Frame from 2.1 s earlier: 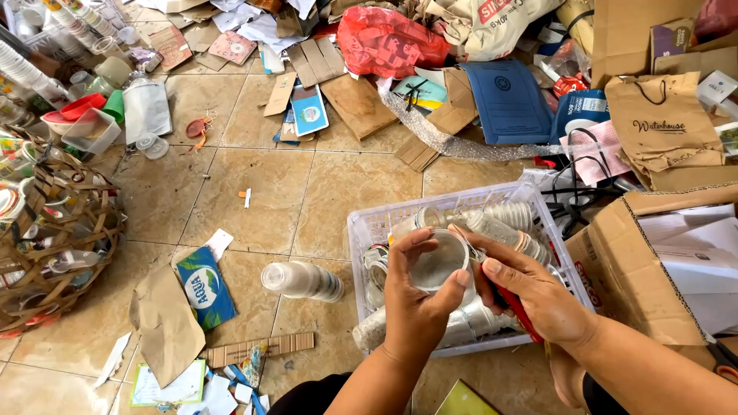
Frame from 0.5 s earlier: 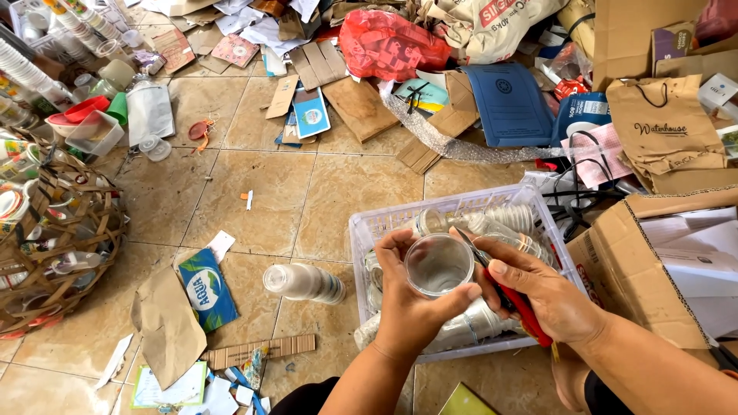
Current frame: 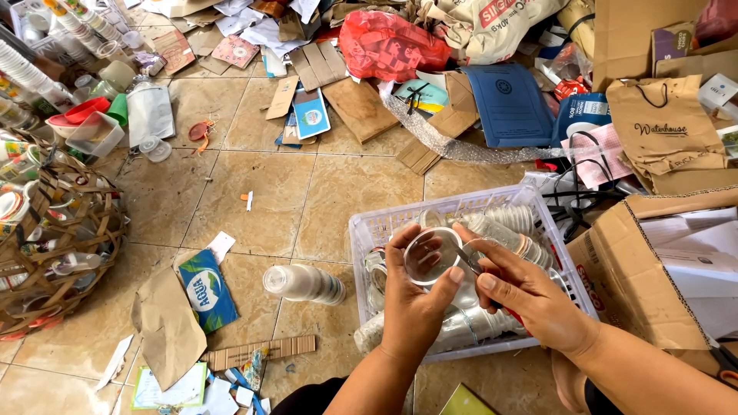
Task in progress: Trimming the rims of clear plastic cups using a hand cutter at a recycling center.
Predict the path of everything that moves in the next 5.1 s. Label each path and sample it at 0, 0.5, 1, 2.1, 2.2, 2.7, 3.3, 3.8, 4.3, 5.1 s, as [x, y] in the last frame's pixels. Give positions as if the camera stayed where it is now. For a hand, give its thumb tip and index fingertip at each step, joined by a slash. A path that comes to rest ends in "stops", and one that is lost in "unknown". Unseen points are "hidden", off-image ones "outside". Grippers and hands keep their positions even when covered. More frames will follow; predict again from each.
clear plastic cup: [437, 262] [437, 263] [438, 262] [438, 262] [437, 262] [450, 273] [450, 282] [447, 276] [442, 269] [438, 264]
left hand: [454, 276]/[420, 228] [456, 276]/[421, 232] [458, 278]/[427, 234] [459, 276]/[426, 236] [457, 273]/[424, 233] [450, 270]/[419, 229] [431, 257]/[418, 230] [442, 268]/[412, 230] [447, 272]/[412, 228] [453, 276]/[414, 230]
right hand: [485, 282]/[461, 242] [482, 276]/[458, 234] [480, 270]/[455, 232] [482, 263]/[454, 231] [482, 268]/[456, 231] [491, 254]/[462, 226] [482, 273]/[457, 234] [478, 272]/[454, 235] [483, 272]/[456, 235] [484, 263]/[454, 230]

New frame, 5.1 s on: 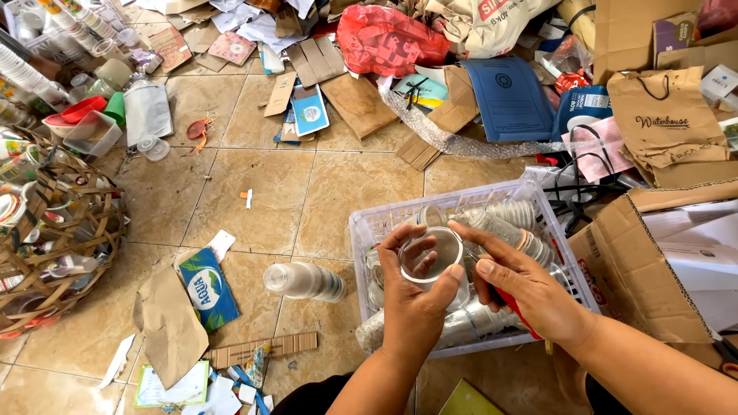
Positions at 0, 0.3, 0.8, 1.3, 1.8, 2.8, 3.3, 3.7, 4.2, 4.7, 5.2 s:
red-handled cutter knife: [505, 297] [501, 295] [505, 293] [507, 291] [507, 292] [487, 277] [502, 296] [506, 297] [510, 297] stops
left hand: [452, 275]/[413, 228] [452, 274]/[414, 230] [458, 283]/[422, 229] [444, 287]/[416, 227] [445, 295]/[426, 231] [448, 276]/[417, 224] [450, 282]/[421, 227] [455, 281]/[424, 228] [458, 283]/[427, 230] [460, 288]/[428, 228] [458, 292]/[431, 230]
right hand: [483, 260]/[452, 228] [479, 262]/[451, 232] [485, 255]/[455, 231] [490, 256]/[458, 239] [491, 257]/[456, 243] [476, 282]/[453, 233] [483, 270]/[454, 231] [483, 265]/[453, 230] [485, 262]/[453, 233] [489, 256]/[456, 235] [491, 259]/[459, 236]

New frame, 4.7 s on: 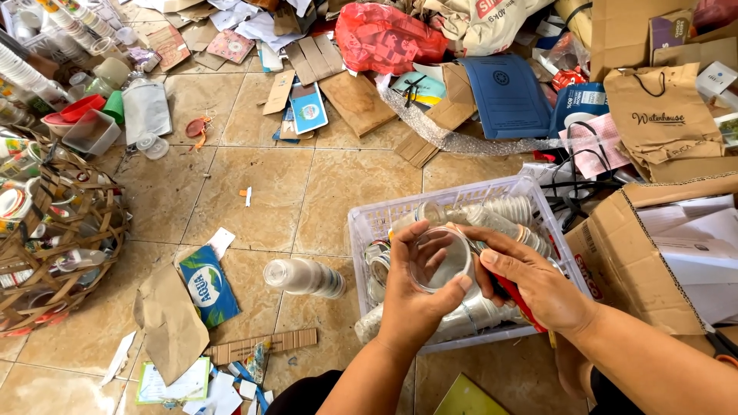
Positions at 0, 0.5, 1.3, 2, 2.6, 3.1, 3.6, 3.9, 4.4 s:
clear plastic cup: [442, 261] [442, 261] [439, 263] [444, 270] [444, 279] [444, 282] [440, 291] [427, 272] [418, 277]
red-handled cutter knife: [511, 289] [511, 289] [496, 280] [499, 281] [516, 296] [517, 297] [513, 298] [500, 294] [491, 285]
left hand: [460, 284]/[429, 225] [458, 288]/[431, 227] [459, 280]/[434, 227] [456, 288]/[444, 233] [447, 302]/[438, 230] [442, 306]/[431, 223] [429, 306]/[419, 226] [422, 277]/[399, 213] [426, 279]/[393, 223]
right hand: [489, 253]/[457, 232] [491, 255]/[460, 233] [481, 269]/[453, 233] [485, 266]/[454, 240] [487, 268]/[451, 244] [487, 266]/[451, 245] [484, 267]/[449, 254] [478, 260]/[448, 234] [473, 256]/[448, 234]

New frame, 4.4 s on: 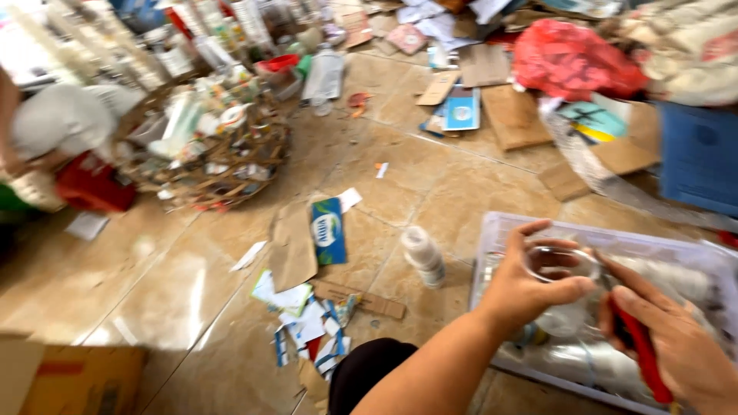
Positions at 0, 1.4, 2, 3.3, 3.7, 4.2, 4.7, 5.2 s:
clear plastic cup: [563, 284] [543, 287] [558, 259] [554, 296] [555, 302] [408, 214] [411, 229] [413, 227]
red-handled cutter knife: [633, 331] [616, 305] [667, 298] [629, 313] [634, 314] [663, 315] [692, 317] outside
left hand: [578, 286]/[549, 225] [557, 283]/[517, 220] [520, 243]/[519, 226] [548, 280]/[557, 298] [543, 285]/[555, 296] [422, 213]/[388, 205] [419, 222]/[389, 208] [414, 228]/[404, 217]
right hand: [623, 292]/[597, 260] [607, 266]/[586, 246] [631, 272]/[625, 278] [582, 304]/[592, 295] [585, 316]/[594, 321] [621, 301]/[611, 298] [648, 301]/[638, 298] [701, 301]/[694, 306]

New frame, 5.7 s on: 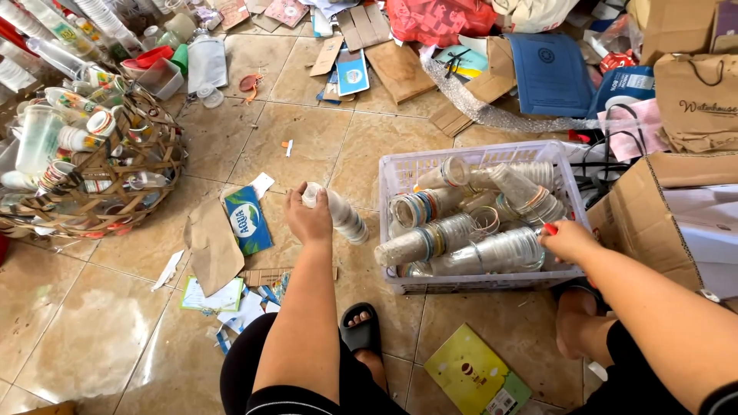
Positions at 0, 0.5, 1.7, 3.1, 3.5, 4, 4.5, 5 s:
red-handled cutter knife: [551, 232] [585, 201] [549, 220] [586, 188] [573, 207] [566, 232] [545, 193] [532, 192]
clear plastic cup: [528, 247] [528, 247] [516, 241] [514, 230] [492, 244] [495, 212] [516, 167] [518, 143]
left hand: [324, 191]/[305, 182] [372, 188]/[363, 175] [507, 232]/[507, 219] [489, 207]/[479, 197] [482, 185]/[501, 198] [480, 163]/[472, 172] [485, 176]/[483, 175] [475, 172]/[478, 171]
right hand: [540, 243]/[543, 237] [572, 217]/[572, 212] [554, 232]/[555, 232] [558, 195]/[557, 197] [535, 196]/[530, 194] [544, 174]/[525, 154] [526, 190]/[501, 168] [513, 196]/[492, 165]

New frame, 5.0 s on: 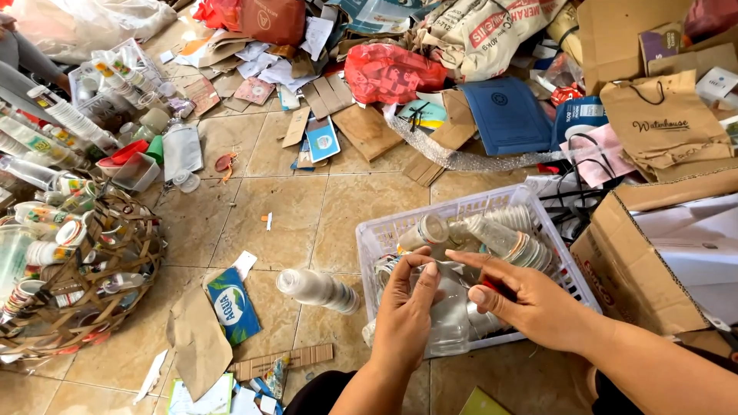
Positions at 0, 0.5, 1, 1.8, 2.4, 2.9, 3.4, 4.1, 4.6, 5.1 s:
red-handled cutter knife: [491, 286] [484, 287] [463, 288] [453, 281] [449, 282] [445, 278] [450, 276] [447, 278] [448, 279] [453, 270]
clear plastic cup: [445, 308] [440, 303] [434, 288] [423, 276] [419, 280] [417, 278] [422, 277] [422, 283] stops
left hand: [432, 270]/[436, 267] [433, 274]/[433, 270] [440, 283]/[435, 279] [438, 288]/[434, 285] [436, 287]/[434, 283] [433, 286]/[434, 281] [437, 289]/[439, 282] [435, 287]/[428, 281] [438, 288]/[434, 283] [441, 292]/[436, 287]
right hand: [473, 295]/[448, 258] [464, 298]/[447, 253] [458, 299]/[448, 252] [452, 294]/[441, 252] [448, 293]/[436, 253] [450, 290]/[436, 252] [453, 286]/[439, 250] [451, 291]/[436, 254] [455, 289]/[440, 249] [456, 279]/[440, 250]

